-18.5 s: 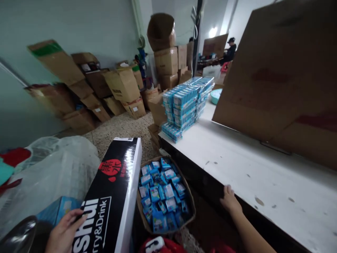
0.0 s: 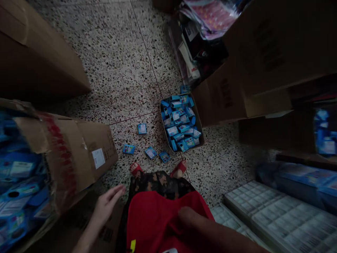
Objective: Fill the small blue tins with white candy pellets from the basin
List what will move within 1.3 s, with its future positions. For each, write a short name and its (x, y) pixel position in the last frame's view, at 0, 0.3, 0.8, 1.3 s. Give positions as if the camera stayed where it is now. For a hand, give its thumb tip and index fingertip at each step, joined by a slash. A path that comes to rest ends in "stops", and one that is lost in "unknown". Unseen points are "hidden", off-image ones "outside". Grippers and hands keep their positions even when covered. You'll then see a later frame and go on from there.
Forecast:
small blue tin with colorful label: (165, 156) (165, 156) (166, 149) hidden
left hand: (121, 190)/(123, 186) (139, 155)/(130, 150) unknown
right hand: (178, 231)/(177, 230) (167, 160)/(168, 154) (169, 156)/(167, 145) (157, 154)/(154, 152)

